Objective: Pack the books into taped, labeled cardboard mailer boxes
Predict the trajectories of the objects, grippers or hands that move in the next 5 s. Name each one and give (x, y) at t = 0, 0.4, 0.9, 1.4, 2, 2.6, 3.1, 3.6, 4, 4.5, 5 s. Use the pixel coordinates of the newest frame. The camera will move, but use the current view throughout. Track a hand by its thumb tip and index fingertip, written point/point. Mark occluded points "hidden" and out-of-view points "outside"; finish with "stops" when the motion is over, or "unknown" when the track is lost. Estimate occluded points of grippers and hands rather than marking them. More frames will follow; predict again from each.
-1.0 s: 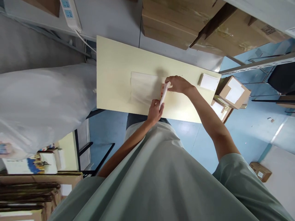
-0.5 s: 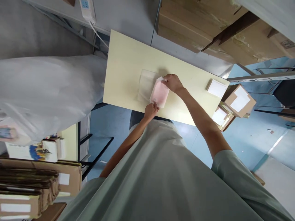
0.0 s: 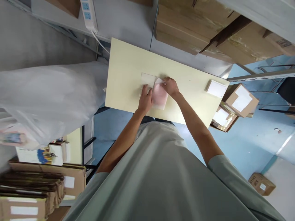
pink book in translucent plastic bag: (159, 95) (162, 94) (160, 92) (148, 90) (146, 89) (124, 67) (123, 71) stops
left hand: (153, 96)/(154, 89) (155, 98)/(155, 89) (153, 98)/(154, 89) (136, 93)/(137, 84) (140, 100)/(140, 91) (120, 84)/(121, 73) (111, 90)/(113, 85) (105, 122)/(109, 121) (84, 154)/(90, 151) (38, 207)/(44, 203) (49, 204)/(29, 205)
right hand: (162, 83)/(162, 83) (170, 94)/(171, 92) (164, 94)/(165, 96) (142, 90)/(144, 91) (155, 98)/(156, 94) (131, 83)/(131, 77) (135, 89)/(135, 84) (133, 106)/(132, 104) (116, 126)/(117, 123) (70, 184)/(80, 170) (51, 213)/(66, 194)

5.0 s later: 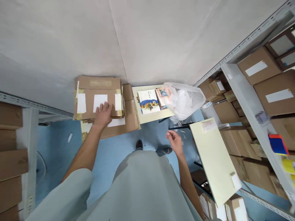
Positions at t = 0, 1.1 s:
flattened cardboard box with white labels: (99, 98) (116, 81)
left hand: (114, 118)/(112, 105) (105, 86)/(94, 95)
right hand: (168, 132)/(166, 132) (178, 129)/(175, 128)

